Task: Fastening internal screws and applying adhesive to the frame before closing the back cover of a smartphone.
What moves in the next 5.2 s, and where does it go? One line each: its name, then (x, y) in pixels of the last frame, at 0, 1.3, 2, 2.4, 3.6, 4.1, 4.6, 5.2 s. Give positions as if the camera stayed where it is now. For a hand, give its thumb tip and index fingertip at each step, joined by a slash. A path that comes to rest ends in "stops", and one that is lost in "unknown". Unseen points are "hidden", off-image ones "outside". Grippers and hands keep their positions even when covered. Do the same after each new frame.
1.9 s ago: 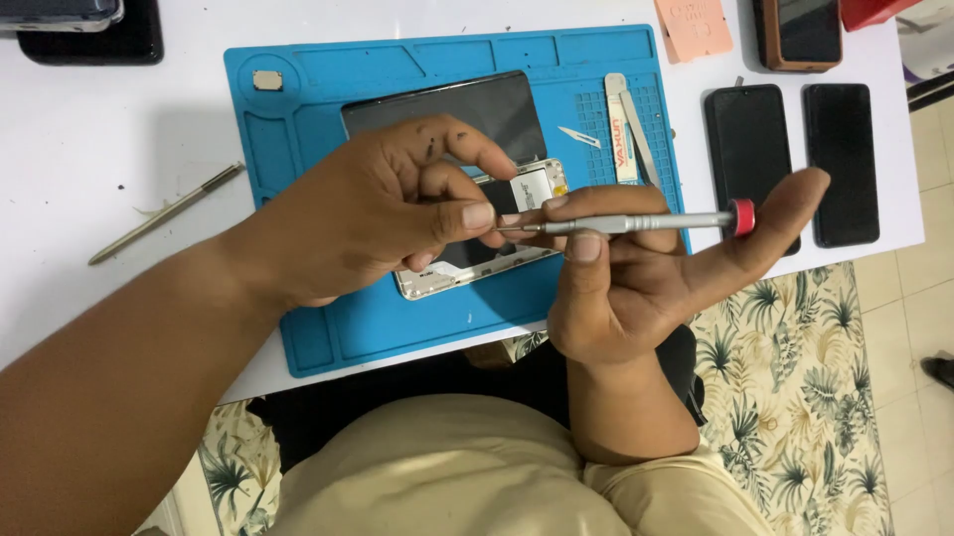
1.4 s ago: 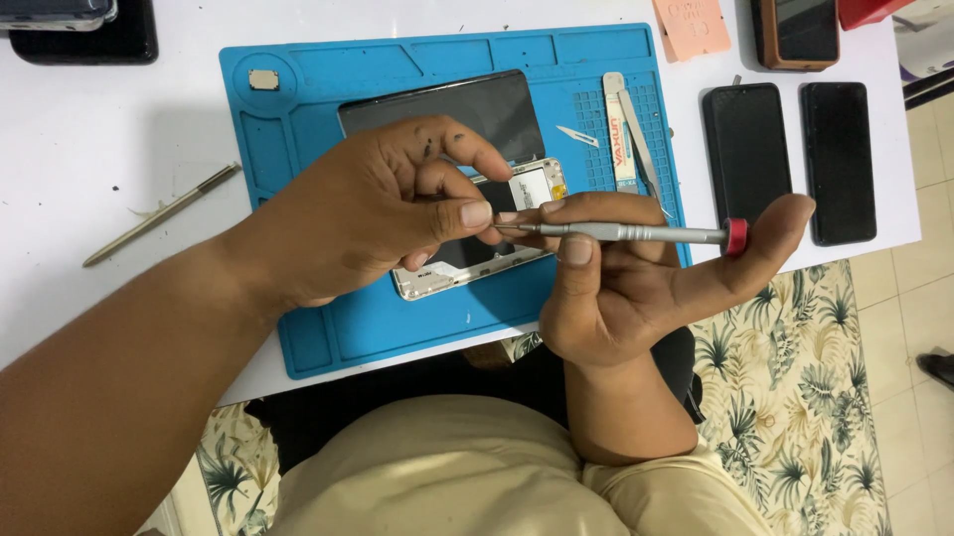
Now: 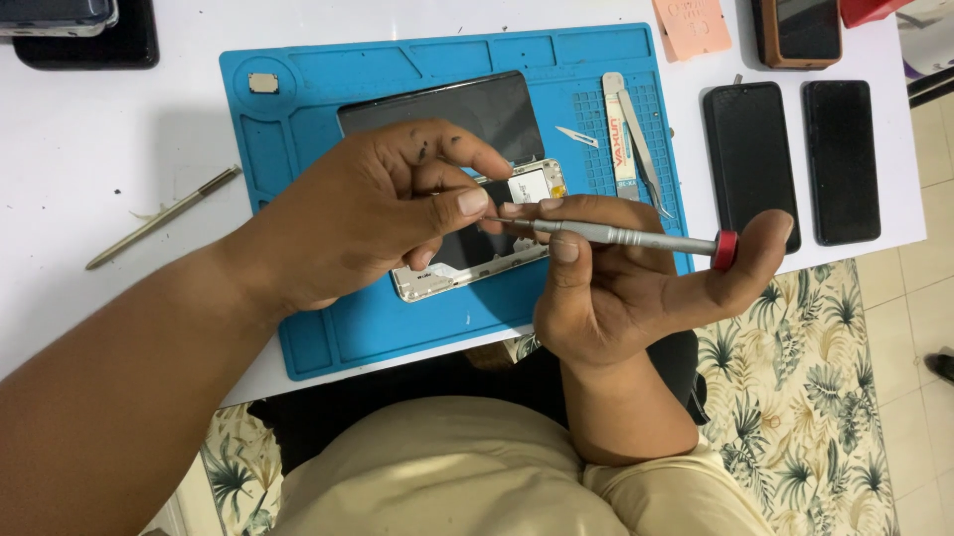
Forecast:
silver precision screwdriver with red cap: (611, 235) (644, 243) (633, 250) (630, 249) (622, 252) (603, 258) (618, 253) (602, 260)
left hand: (483, 198)/(504, 178) (468, 261)/(461, 242) (468, 259)/(460, 240) (468, 260)/(462, 237) (470, 261)/(456, 240) (469, 260)/(460, 238) (431, 169)/(437, 141) (399, 130)/(399, 122)
right hand: (576, 228)/(764, 235) (597, 245)/(710, 208) (589, 255)/(691, 226) (587, 251)/(696, 225) (595, 272)/(676, 231) (563, 268)/(606, 251) (613, 268)/(650, 224) (604, 274)/(633, 239)

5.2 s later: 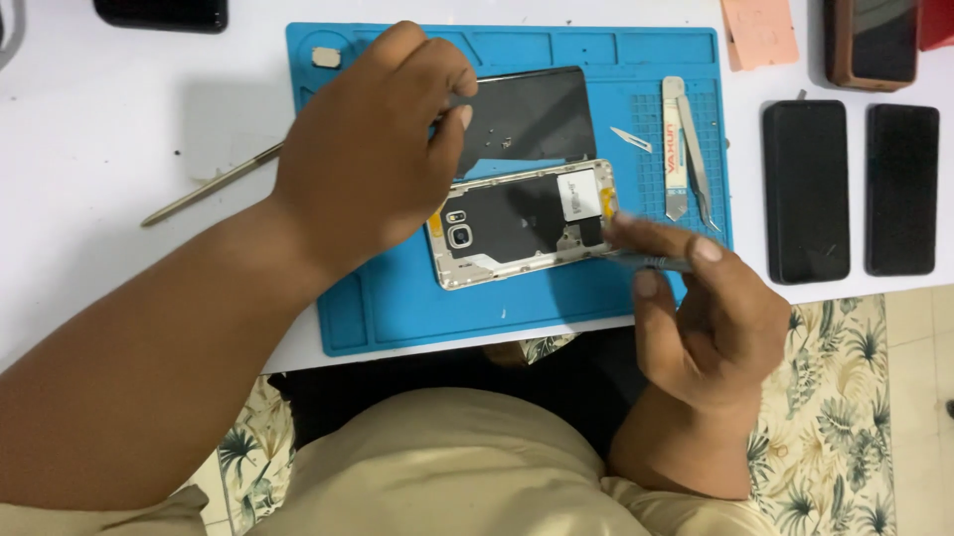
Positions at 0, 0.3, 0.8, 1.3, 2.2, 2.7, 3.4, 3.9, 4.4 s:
silver precision screwdriver with red cap: (659, 262) (658, 262) (657, 261) (664, 253) (660, 257) (646, 258) (660, 254) (708, 258) (648, 263)
left hand: (457, 112)/(459, 104) (469, 133)/(481, 123) (471, 148)/(481, 148) (511, 134)/(501, 151) (522, 157)/(530, 201) (533, 176)/(528, 215) stops
right hand: (655, 278)/(701, 243) (630, 280)/(685, 249) (629, 264)/(674, 252) (623, 268)/(684, 235) (636, 272)/(693, 239) (625, 262)/(662, 253) (637, 264)/(691, 238) (659, 247)/(880, 256) (622, 252)/(780, 275)

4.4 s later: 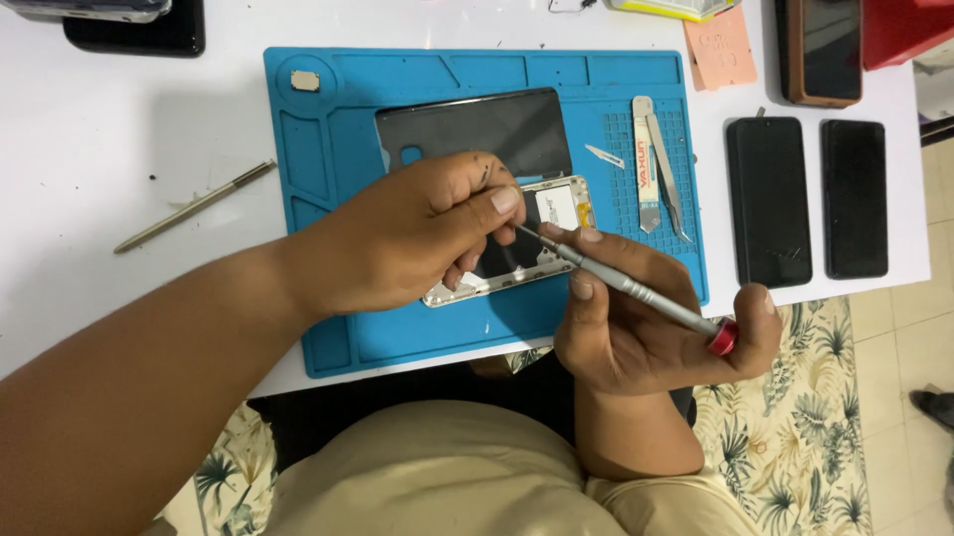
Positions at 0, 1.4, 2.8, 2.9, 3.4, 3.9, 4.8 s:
silver precision screwdriver with red cap: (626, 284) (628, 275) (704, 255) (705, 254) (701, 257) (685, 255) (688, 247)
left hand: (514, 198)/(510, 233) (517, 199)/(511, 237) (501, 282)/(498, 267) (501, 282)/(496, 267) (501, 285)/(503, 266) stops
right hand: (602, 272)/(747, 296) (602, 264)/(746, 290) (662, 253)/(813, 229) (660, 252)/(806, 225) (654, 254)/(798, 227) (648, 259)/(718, 221) (658, 255)/(714, 209)

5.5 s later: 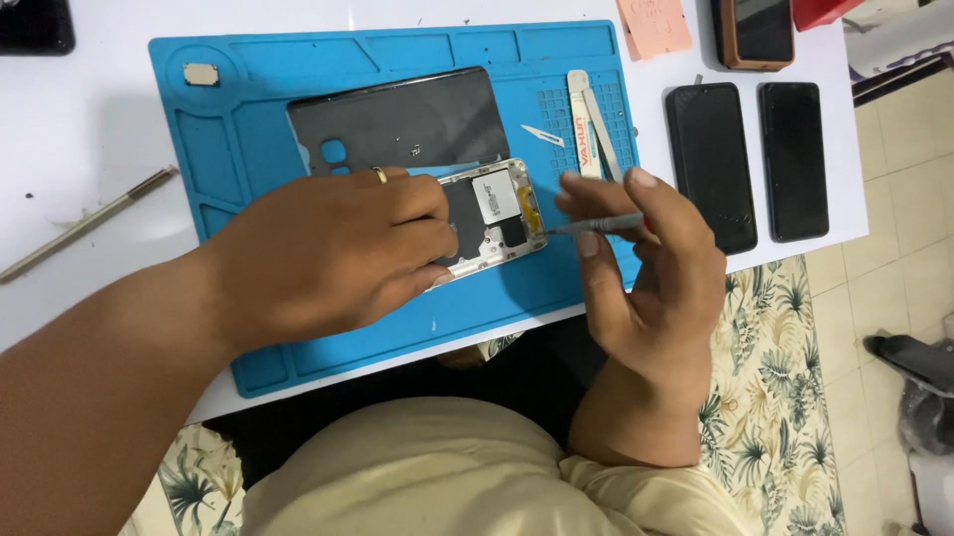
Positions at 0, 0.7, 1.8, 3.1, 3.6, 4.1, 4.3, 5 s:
silver precision screwdriver with red cap: (608, 223) (608, 227) (613, 224) (484, 57) (469, 80) (473, 76) (480, 73) (613, 129)
left hand: (439, 279)/(434, 260) (427, 288)/(423, 272) (421, 302)/(416, 282) (355, 159)/(332, 145) (356, 168)/(329, 159) (355, 165)/(330, 160) (355, 166)/(330, 160) (397, 245)/(373, 218)
right hand: (593, 236)/(634, 180) (590, 232)/(632, 190) (582, 227)/(655, 189) (453, 73)/outside (445, 104)/outside (445, 97)/outside (453, 90)/outside (590, 128)/(707, 56)

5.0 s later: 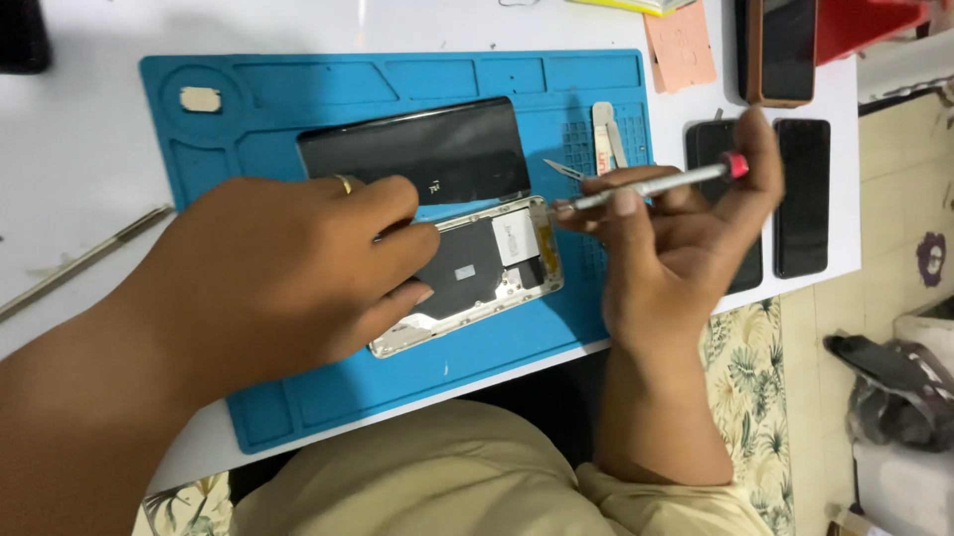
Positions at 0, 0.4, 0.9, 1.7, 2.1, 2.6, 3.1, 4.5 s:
silver precision screwdriver with red cap: (647, 188) (627, 179) (617, 181) (621, 188) (575, 217) (589, 202) (600, 204) (574, 210)
left hand: (411, 293)/(387, 267) (414, 294)/(387, 259) (414, 296)/(398, 254) (417, 291)/(408, 243) (422, 287)/(412, 246) (423, 290)/(413, 245) (432, 287)/(432, 237) (423, 298)/(423, 237)
right hand: (624, 186)/(752, 123) (604, 181)/(726, 123) (592, 183)/(711, 124) (584, 193)/(700, 132) (543, 235)/(611, 208) (566, 217)/(603, 159) (575, 226)/(613, 163) (531, 214)/(579, 180)

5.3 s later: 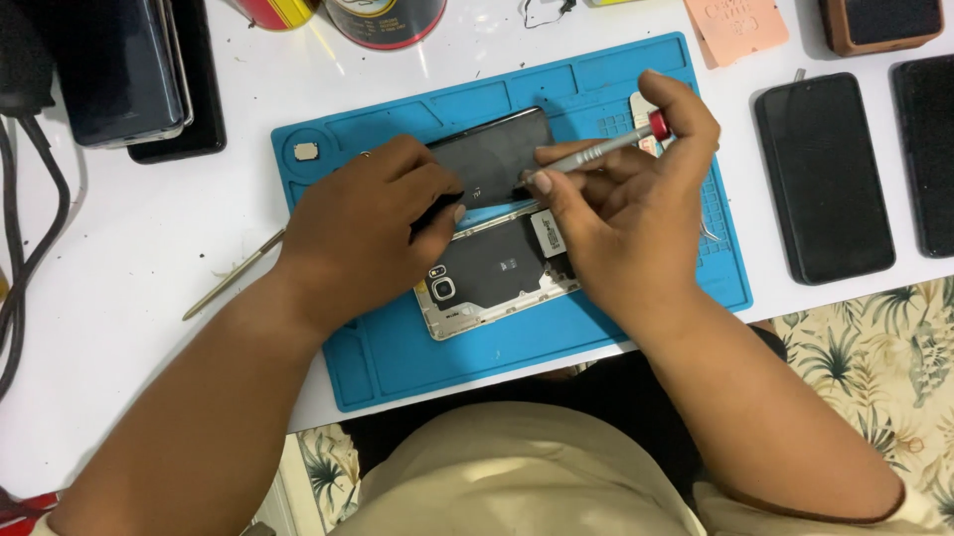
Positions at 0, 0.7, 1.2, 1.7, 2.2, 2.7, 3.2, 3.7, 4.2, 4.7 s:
silver precision screwdriver with red cap: (587, 155) (555, 155) (631, 151) (680, 154) (666, 150) (655, 151) (652, 157) (621, 159) stops
left hand: (455, 209)/(455, 191) (452, 212)/(455, 193) (451, 211)/(455, 190) (480, 300)/(485, 229) (477, 300)/(485, 241) stops
right hand: (541, 183)/(637, 90) (521, 174)/(585, 107) (589, 158)/(724, 66) (643, 152)/(815, 86) (626, 153)/(787, 83) (614, 165)/(751, 89) (612, 168)/(743, 97) (604, 182)/(651, 109) (576, 171)/(617, 122) (592, 167)/(621, 130)

